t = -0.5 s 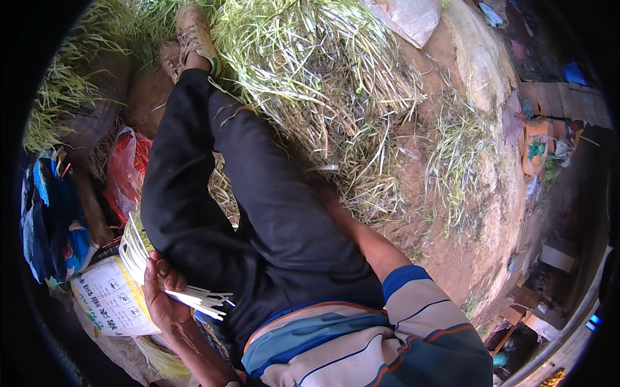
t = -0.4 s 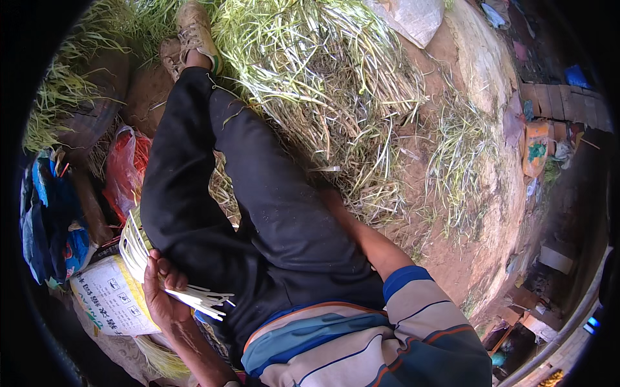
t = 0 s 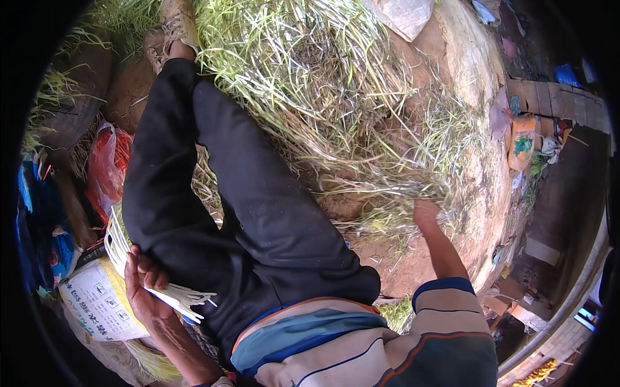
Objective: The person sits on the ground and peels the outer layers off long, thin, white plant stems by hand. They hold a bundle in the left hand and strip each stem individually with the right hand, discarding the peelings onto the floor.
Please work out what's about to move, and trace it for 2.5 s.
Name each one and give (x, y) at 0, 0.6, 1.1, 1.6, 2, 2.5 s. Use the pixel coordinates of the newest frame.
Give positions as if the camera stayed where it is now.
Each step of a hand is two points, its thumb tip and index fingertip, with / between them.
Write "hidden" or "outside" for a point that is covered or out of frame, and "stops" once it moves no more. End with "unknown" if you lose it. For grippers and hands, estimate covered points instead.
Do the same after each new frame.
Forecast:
bundle of peeled white stems: (140, 274) (139, 270) (139, 264) (144, 261) stops
clump of greenish stem peelings: (402, 196) (441, 184) stops
left hand: (125, 258)/(132, 246) (124, 254)/(132, 242) (126, 248)/(133, 237) (128, 244)/(135, 233) (132, 243)/(137, 232) (134, 240)/(140, 232)
right hand: (418, 209)/(419, 203) (361, 187)/(363, 170) (332, 171)/(338, 169) (465, 184)/(459, 187) (397, 124)/(407, 105) (309, 87)/(323, 57)

